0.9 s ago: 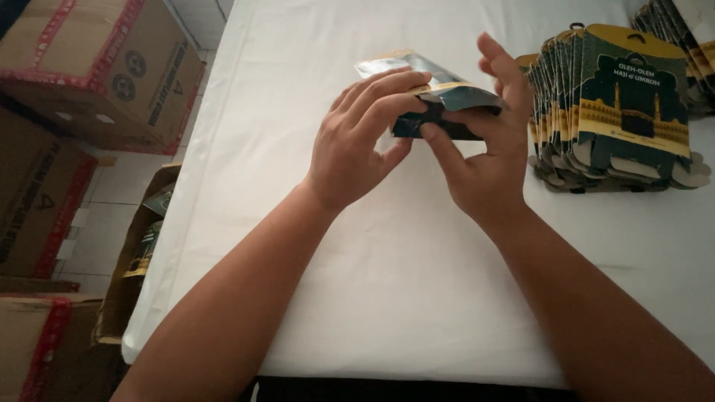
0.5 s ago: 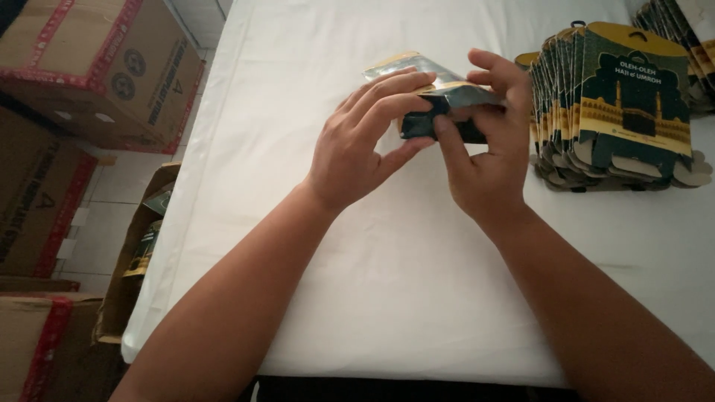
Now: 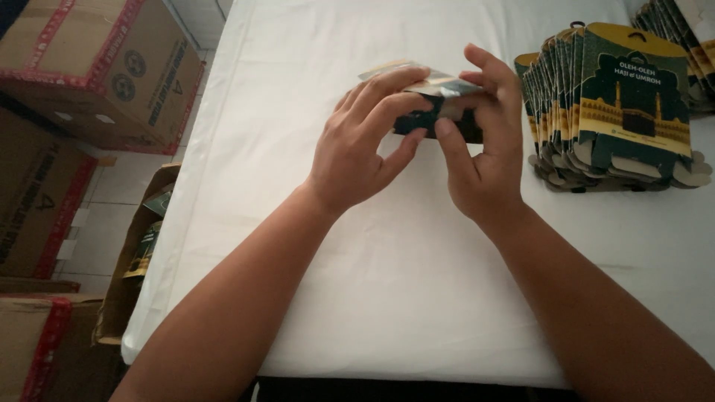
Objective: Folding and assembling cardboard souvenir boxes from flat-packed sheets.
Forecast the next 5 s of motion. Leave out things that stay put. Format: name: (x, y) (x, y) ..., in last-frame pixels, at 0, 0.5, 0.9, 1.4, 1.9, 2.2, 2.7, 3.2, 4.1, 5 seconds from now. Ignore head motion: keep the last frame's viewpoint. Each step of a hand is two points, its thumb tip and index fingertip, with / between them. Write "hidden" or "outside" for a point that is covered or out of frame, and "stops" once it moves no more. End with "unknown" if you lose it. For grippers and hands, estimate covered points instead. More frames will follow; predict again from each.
green and gold cardboard souvenir box: (430, 105) (412, 103) (414, 101) (414, 110) (412, 92) (416, 87) (411, 98) (440, 148) (427, 119) (437, 128)
left hand: (421, 125)/(425, 103) (413, 130)/(425, 114) (410, 130)/(432, 115) (425, 135)/(425, 130) (400, 108)/(385, 74) (395, 106)/(379, 77) (389, 115)/(393, 78) (451, 222)/(435, 144) (446, 189)/(415, 106) (419, 159)/(403, 108)
right hand: (446, 119)/(440, 111) (439, 120)/(429, 92) (441, 113)/(437, 93) (440, 119)/(433, 102) (445, 112)/(461, 84) (451, 114)/(470, 77) (413, 196)/(441, 126) (485, 149)/(485, 97) (439, 141)/(464, 71) (441, 165)/(472, 88)

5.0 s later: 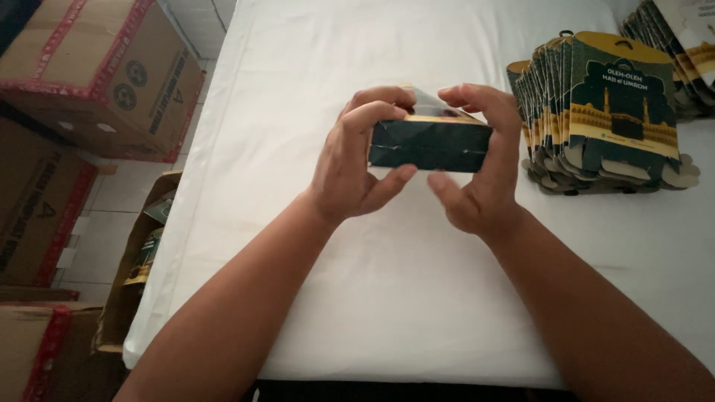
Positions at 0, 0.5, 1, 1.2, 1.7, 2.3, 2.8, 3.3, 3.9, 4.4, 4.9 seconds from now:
green and gold cardboard souvenir box: (429, 134) (429, 135) (439, 137) (427, 86) (439, 74) (405, 105) (392, 91) (406, 127) (410, 127) (410, 128) (409, 138)
left hand: (413, 163)/(397, 115) (419, 176)/(409, 121) (424, 141)/(416, 102) (397, 114)/(355, 64) (389, 98)/(312, 34) (428, 148)/(347, 32) (400, 125)/(333, 30) (430, 142)/(402, 63) (382, 131)/(388, 61) (372, 115)/(376, 87) (404, 127)/(373, 132)
right hand: (434, 169)/(462, 96) (429, 168)/(460, 126) (425, 162)/(489, 110) (461, 112)/(545, 61) (485, 89)/(513, 66) (462, 124)/(452, 73) (478, 94)/(481, 95) (460, 133)/(444, 122) (459, 129)/(450, 121) (445, 132)/(484, 105) (428, 141)/(449, 135)

